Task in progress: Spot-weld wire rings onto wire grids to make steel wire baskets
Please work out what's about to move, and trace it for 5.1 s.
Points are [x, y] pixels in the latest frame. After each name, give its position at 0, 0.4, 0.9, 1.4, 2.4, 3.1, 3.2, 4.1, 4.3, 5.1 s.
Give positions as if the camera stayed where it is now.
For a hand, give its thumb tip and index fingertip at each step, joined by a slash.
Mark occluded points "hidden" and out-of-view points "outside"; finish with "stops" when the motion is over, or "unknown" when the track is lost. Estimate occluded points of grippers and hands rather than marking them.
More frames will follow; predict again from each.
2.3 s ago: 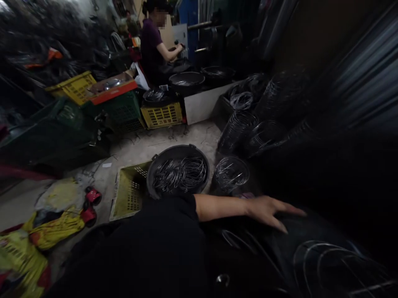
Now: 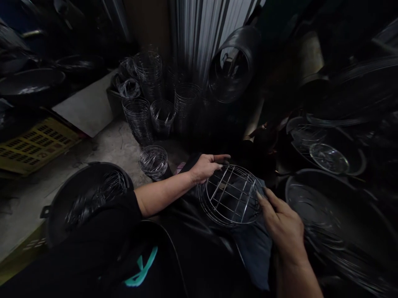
round steel wire basket: [230, 195] [230, 195] [228, 194] [229, 184] [227, 191] [228, 192] [227, 193] [238, 164] [239, 166] [250, 151]
small bunch of short wire pieces: hidden hidden hidden hidden hidden hidden outside [270, 202] hidden hidden
left hand: [223, 169]/[231, 157] [220, 170]/[228, 158] [220, 170]/[219, 156] [230, 179]/[229, 151] [230, 195]/[234, 165] [228, 195]/[228, 166] [227, 193]/[226, 166] [230, 172]/[229, 138] [233, 175]/[234, 140] [243, 161]/[242, 129]
right hand: [260, 196]/[262, 190] [252, 196]/[261, 187] [250, 203]/[261, 190] [269, 229]/[290, 215] [315, 296]/[310, 296] unknown

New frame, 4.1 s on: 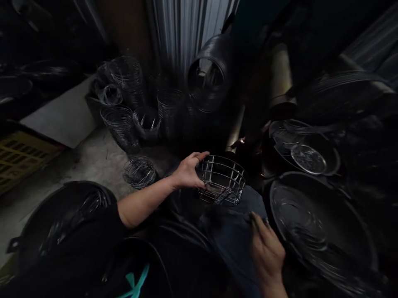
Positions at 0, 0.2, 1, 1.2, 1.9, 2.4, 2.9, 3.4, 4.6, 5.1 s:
round steel wire basket: [221, 180] [222, 181] [231, 165] [236, 158] [239, 147] [237, 143] [226, 164] [213, 179] [232, 164] [237, 153]
small bunch of short wire pieces: [254, 219] hidden hidden hidden hidden hidden hidden [229, 200] hidden hidden
left hand: [211, 192]/[210, 153] [215, 194]/[215, 155] [224, 179]/[222, 145] [227, 170]/[225, 137] [230, 156]/[227, 127] [228, 154]/[220, 121] [212, 174]/[208, 142] [202, 188]/[204, 155] [225, 177]/[220, 144] [228, 164]/[224, 134]
right hand: [255, 225]/[250, 213] [240, 217]/[240, 200] [233, 179]/[227, 175] [237, 170]/[231, 165] [239, 153]/[235, 150] [245, 173]/[247, 161] [232, 197]/[226, 185] [232, 199]/[225, 188] [236, 177]/[227, 173] [240, 160]/[234, 158]

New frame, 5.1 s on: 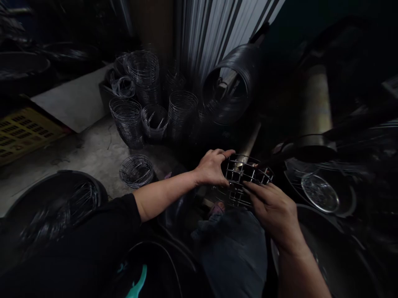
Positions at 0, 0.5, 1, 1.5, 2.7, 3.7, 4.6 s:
round steel wire basket: [248, 179] [248, 178] [249, 173] [242, 167] [239, 190] [246, 166] [232, 193]
left hand: [234, 188]/[235, 152] [234, 189]/[235, 152] [237, 178]/[236, 145] [230, 179]/[223, 140] [225, 198]/[229, 162] [237, 174]/[232, 141] [218, 212]/[224, 166]
right hand: [250, 189]/[243, 184] [249, 189]/[243, 184] [251, 178]/[247, 173] [262, 201]/[264, 191] [245, 206]/[236, 198] [264, 187]/[266, 175] [231, 210]/[226, 197]

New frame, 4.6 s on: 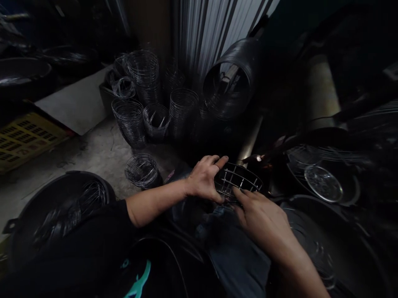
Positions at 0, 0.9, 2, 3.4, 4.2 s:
round steel wire basket: [238, 185] [253, 170] [242, 172] [254, 164] [249, 161]
left hand: [225, 203]/[229, 159] [242, 183]/[241, 143] [229, 180]/[225, 148] [249, 170]/[246, 140] [239, 152]/[232, 125]
right hand: [237, 200]/[232, 189] [254, 178]/[246, 175] [239, 208]/[234, 196] [255, 171]/[249, 167] [274, 194]/[288, 178]

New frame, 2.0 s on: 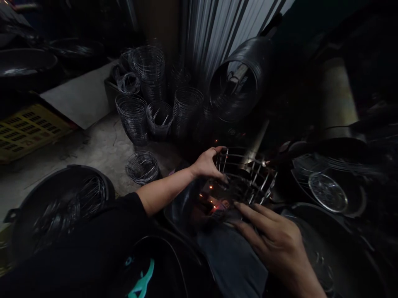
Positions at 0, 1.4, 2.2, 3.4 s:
round steel wire basket: [245, 176] [258, 169] [252, 165] [250, 187]
left hand: [230, 184]/[228, 150] [252, 174]/[251, 144] [243, 156]/[237, 127] [236, 202]/[244, 162]
right hand: [240, 215]/[235, 202] [259, 176]/[253, 172] [277, 201]/[293, 185] [247, 204]/[239, 195]

